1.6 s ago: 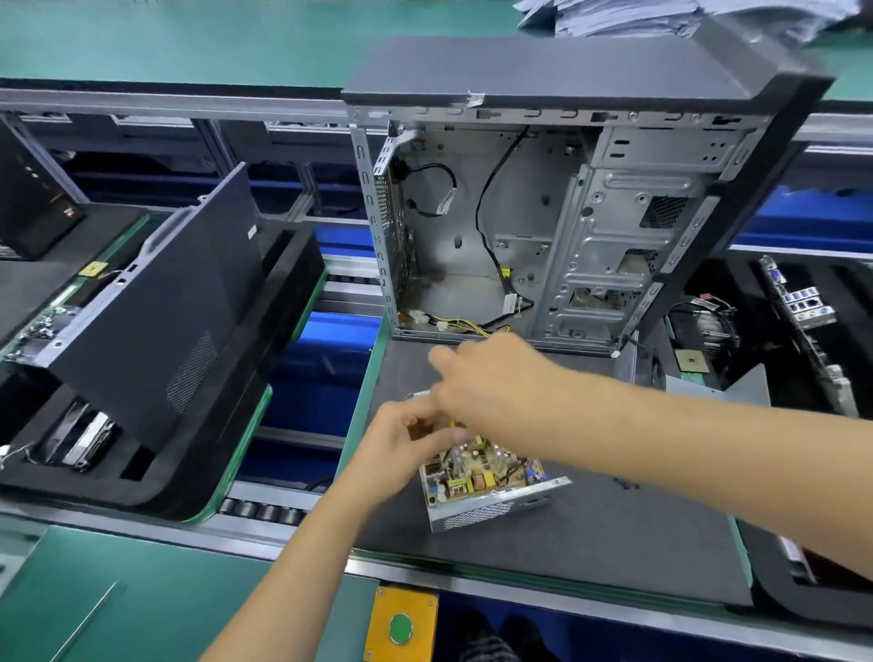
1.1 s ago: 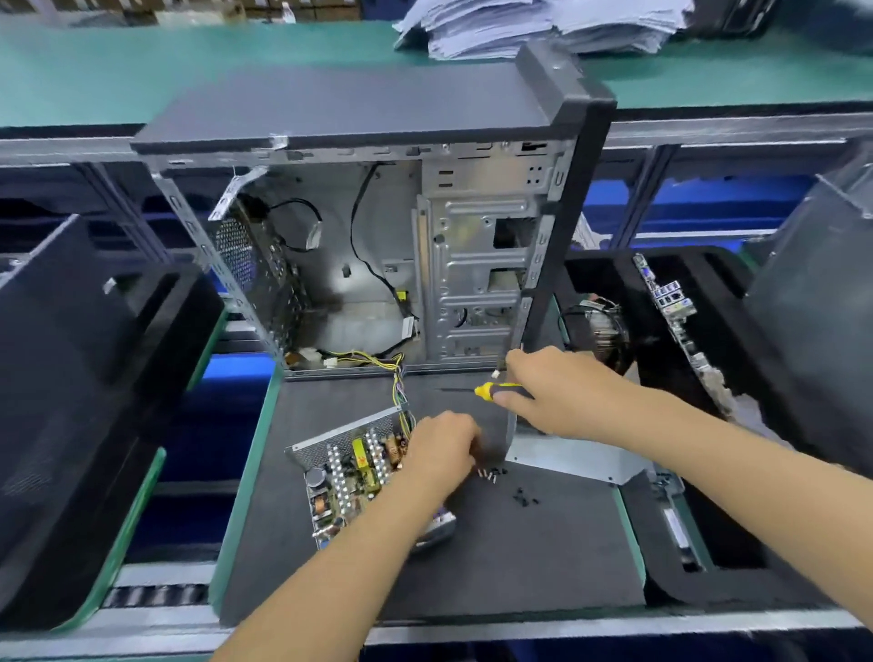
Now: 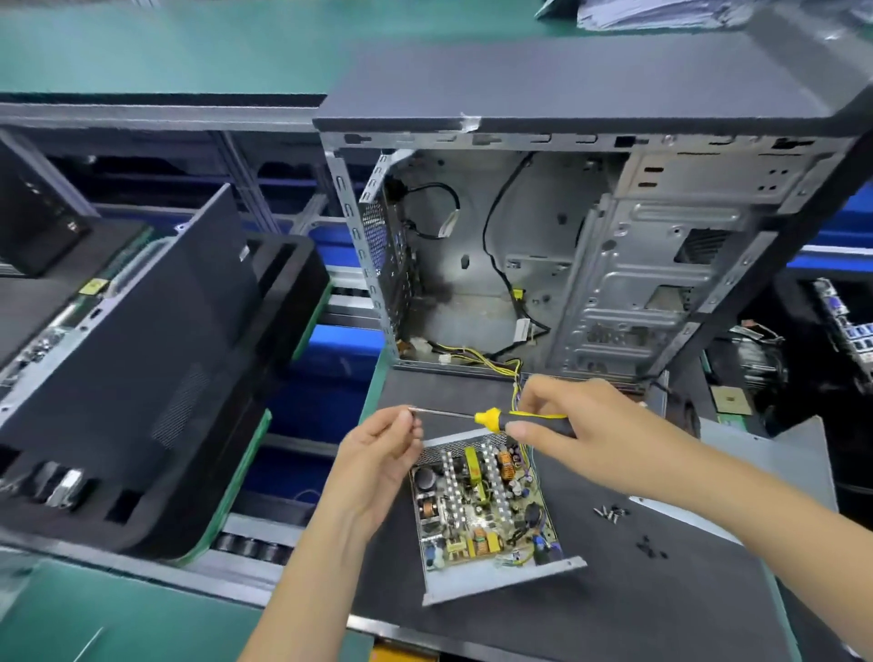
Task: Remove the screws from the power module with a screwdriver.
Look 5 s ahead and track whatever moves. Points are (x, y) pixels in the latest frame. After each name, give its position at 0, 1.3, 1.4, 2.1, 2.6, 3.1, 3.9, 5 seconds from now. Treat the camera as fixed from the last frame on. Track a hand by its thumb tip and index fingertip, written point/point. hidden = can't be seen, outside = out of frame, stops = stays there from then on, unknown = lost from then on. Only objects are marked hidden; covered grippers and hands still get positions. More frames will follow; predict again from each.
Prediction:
yellow and black screwdriver: (496, 419) (483, 389) (479, 391) (420, 439) (418, 437) (417, 439) (414, 441) (429, 445)
left hand: (408, 415)/(418, 412) (399, 402)/(404, 387) (400, 403)/(406, 390) (432, 495)/(411, 497) (434, 494)/(411, 505) (429, 498)/(413, 508) (434, 499)/(405, 510) (435, 492)/(408, 515)
right hand: (507, 425)/(526, 427) (479, 367)/(500, 397) (479, 367)/(499, 398) (403, 435)/(437, 421) (406, 436)/(425, 421) (405, 438)/(430, 422) (405, 434)/(428, 419) (409, 435)/(442, 419)

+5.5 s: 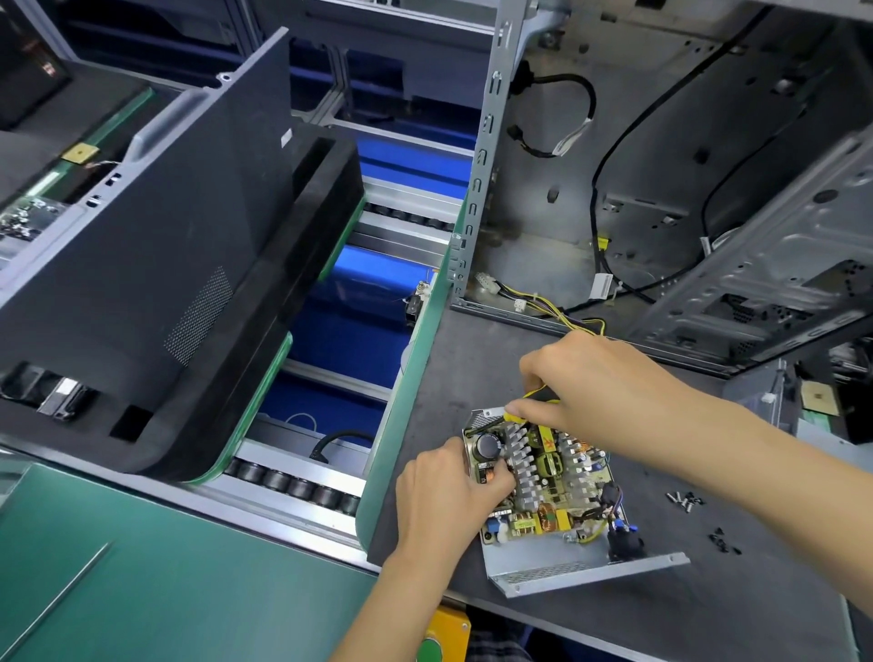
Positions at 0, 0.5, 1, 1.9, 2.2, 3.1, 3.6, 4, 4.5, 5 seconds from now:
yellow and black screwdriver: (517, 412) (507, 406) (500, 411) (492, 415) (490, 416) hidden hidden hidden (513, 425) (544, 413)
left hand: (502, 458)/(467, 478) (503, 459)/(469, 476) (503, 457)/(470, 472) (508, 457)/(473, 467) (505, 458)/(467, 452) (503, 469)/(481, 462) (502, 466)/(487, 459) (500, 470)/(482, 463) (498, 463)/(469, 439) (466, 450)/(468, 441)
right hand: (496, 398)/(533, 386) (484, 402)/(520, 387) (485, 401)/(512, 395) (512, 408)/(490, 387) (496, 409)/(487, 386) (499, 402)/(512, 411) (494, 407)/(498, 411) (505, 403)/(513, 424) (496, 398)/(533, 392) (547, 383)/(593, 403)

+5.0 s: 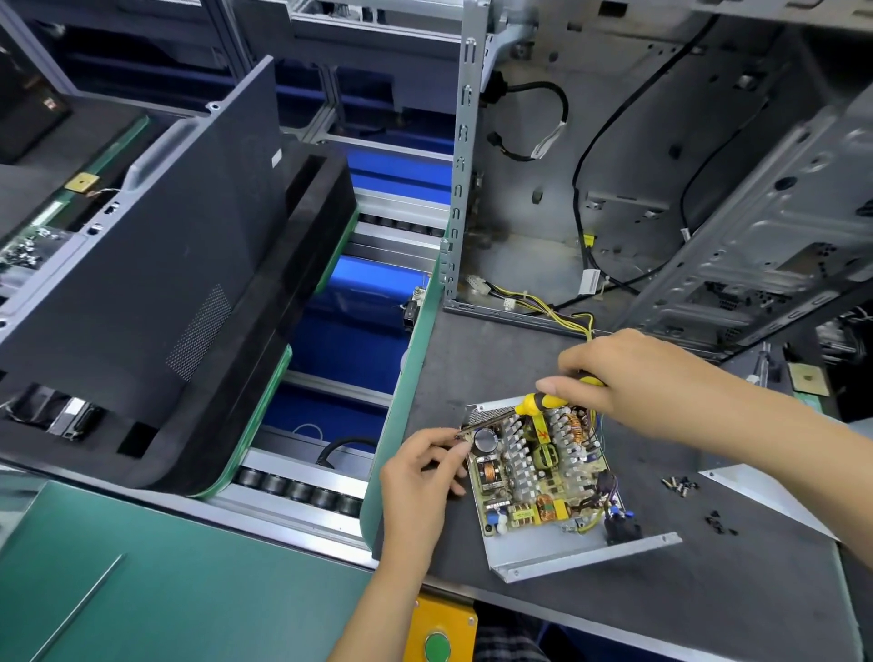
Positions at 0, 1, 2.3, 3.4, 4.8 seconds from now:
yellow and black screwdriver: (533, 404) (536, 409) (739, 426) (731, 506) (704, 490)
open power supply module: (546, 487) (546, 487) (601, 492) (577, 489) (571, 486)
left hand: (464, 446)/(464, 437) (464, 451)/(472, 440) (576, 444)/(563, 372) (607, 493)/(569, 382) (606, 495)/(568, 385)
right hand: (534, 374)/(580, 392) (536, 385)/(584, 399) (754, 419)/(784, 439) (728, 499)/(769, 514) (681, 460)/(691, 460)

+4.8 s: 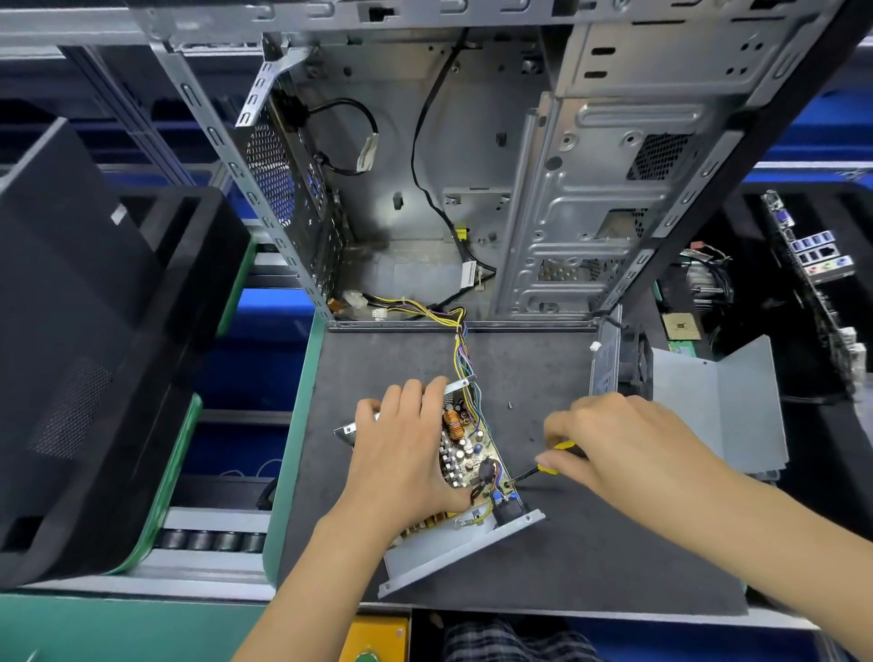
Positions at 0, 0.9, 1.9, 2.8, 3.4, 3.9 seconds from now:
yellow and black screwdriver: (551, 464) (538, 452) hidden (530, 456) (526, 460) (523, 462)
left hand: (480, 486)/(443, 383) (487, 489)/(443, 368) (542, 478)/(540, 456) (535, 467)/(540, 444) (543, 490)/(534, 459) (531, 472)/(534, 456)
right hand: (523, 440)/(543, 436) (529, 418)/(564, 424) (510, 457)/(549, 446) (531, 440)/(530, 430) (510, 492)/(576, 474) (584, 508)/(570, 480)

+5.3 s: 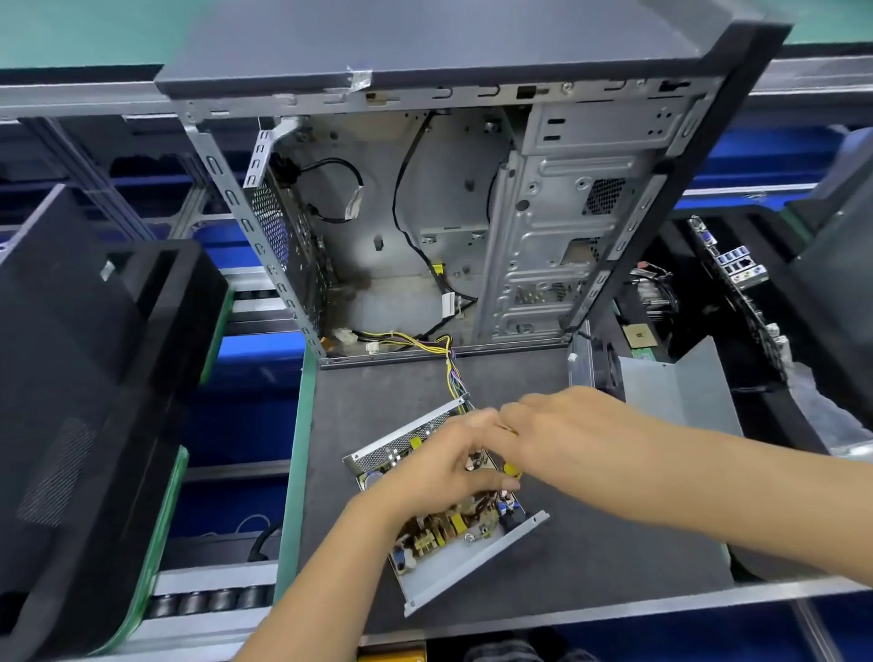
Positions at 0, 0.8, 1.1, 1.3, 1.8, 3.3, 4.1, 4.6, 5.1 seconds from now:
yellow and black screwdriver: (513, 468) (639, 411) (656, 413) (661, 418) (570, 393) (390, 428) (347, 456) (354, 454) (356, 453)
small silver screw: hidden hidden hidden hidden (462, 403) (323, 445) hidden hidden hidden
left hand: (525, 472)/(529, 455) (532, 442)/(532, 426) (577, 452)/(566, 439) (573, 459)/(565, 450) (464, 412)/(447, 406) (319, 446)/(322, 436) (378, 497)/(353, 479) (389, 481)/(351, 488) (385, 479)/(349, 488)
right hand: (528, 434)/(483, 420) (693, 391)/(707, 410) (748, 401)/(713, 411) (745, 406)/(728, 417) (596, 401)/(630, 409) (402, 403)/(454, 434) (334, 458)/(366, 433) (349, 442)/(362, 430) (350, 442)/(364, 425)

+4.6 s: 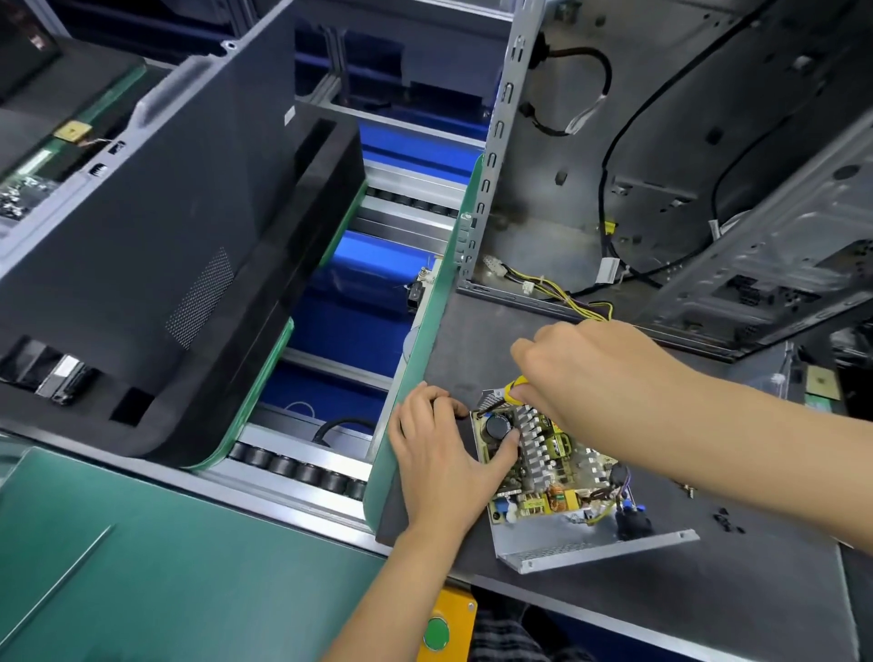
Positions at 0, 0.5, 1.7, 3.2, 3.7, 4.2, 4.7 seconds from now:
right hand: (512, 377)/(535, 371) (511, 378)/(537, 367) (509, 374)/(554, 361) (508, 376)/(548, 370) (517, 369)/(547, 369) (510, 383)/(527, 376) (515, 390)/(534, 378)

